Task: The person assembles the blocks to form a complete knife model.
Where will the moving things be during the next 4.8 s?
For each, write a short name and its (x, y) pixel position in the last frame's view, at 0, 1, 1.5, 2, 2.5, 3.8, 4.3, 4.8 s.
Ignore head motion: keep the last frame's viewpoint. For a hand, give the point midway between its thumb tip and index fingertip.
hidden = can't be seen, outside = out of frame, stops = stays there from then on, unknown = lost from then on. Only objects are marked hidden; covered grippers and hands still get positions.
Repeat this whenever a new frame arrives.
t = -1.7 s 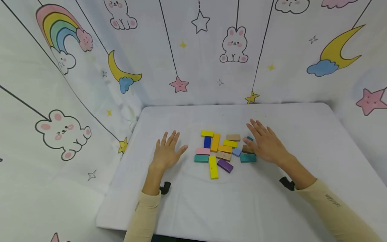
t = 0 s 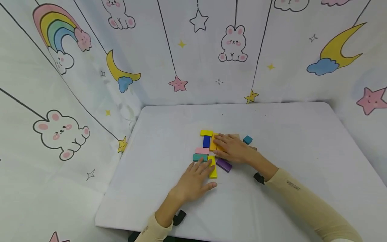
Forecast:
long yellow block: (212, 167) (206, 166) (195, 167) (189, 165) (179, 161) (182, 141) hidden hidden
long orange block: (214, 142) (217, 141) (221, 140) (223, 139) (223, 138) (223, 130) (222, 128) (219, 127)
tan wooden block: (233, 136) (237, 136) (239, 136) stops
left hand: (217, 175) (212, 182) (203, 179) (195, 177) (186, 170) (187, 149) unknown
right hand: (215, 147) (219, 147) (222, 147) (223, 148) (223, 147) (223, 138) (221, 136) (218, 135)

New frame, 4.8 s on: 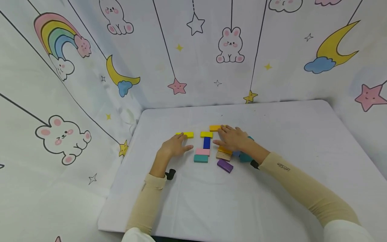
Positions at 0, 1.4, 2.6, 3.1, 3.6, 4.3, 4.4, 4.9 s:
long orange block: (218, 128) hidden (207, 128) stops

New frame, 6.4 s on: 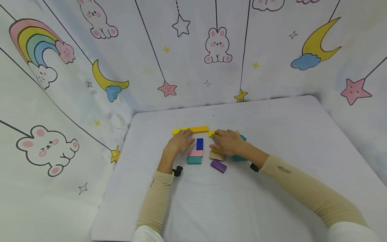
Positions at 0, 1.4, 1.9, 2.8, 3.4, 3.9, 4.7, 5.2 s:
right hand: (212, 141) (213, 135) (212, 135) (212, 134) (221, 136) (226, 145) (222, 151) (218, 149)

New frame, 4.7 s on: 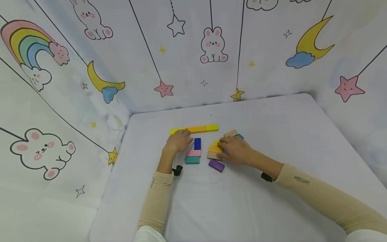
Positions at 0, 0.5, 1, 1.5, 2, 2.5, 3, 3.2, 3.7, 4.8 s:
short yellow block: (221, 143) (218, 141) (216, 138) (216, 137) (219, 135) (221, 134) (224, 133) (224, 132) (225, 130) (222, 126)
tan wooden block: (230, 134) (230, 134) (230, 134) (230, 134) (234, 132) (236, 131) (239, 131) stops
right hand: (219, 151) (215, 149) (214, 146) (214, 144) (217, 142) (219, 142) (222, 140) (222, 140) (222, 137) (221, 133)

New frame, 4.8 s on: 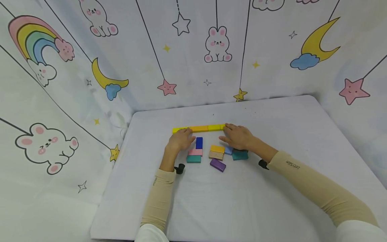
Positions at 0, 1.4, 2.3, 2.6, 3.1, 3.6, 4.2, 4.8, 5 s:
short orange block: (218, 149) (218, 149) (216, 149) (217, 148) (219, 146) (220, 144) (226, 139) (231, 137) (231, 137)
right hand: (223, 133) (219, 141) (215, 155) (216, 156) (217, 156) (220, 153) (226, 148) (230, 144) (230, 144)

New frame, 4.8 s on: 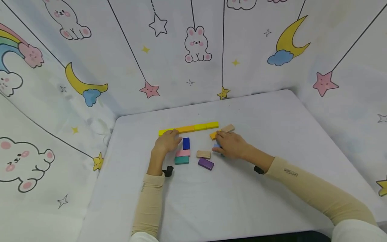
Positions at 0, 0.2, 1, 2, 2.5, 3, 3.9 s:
short orange block: (216, 135) (215, 135) (219, 131) (226, 127) (225, 124) stops
tan wooden block: (227, 128) (227, 128) (232, 127) (239, 125) (240, 125) hidden hidden
right hand: (215, 142) (215, 142) (219, 139) (224, 134) (224, 132) (223, 130) (222, 129)

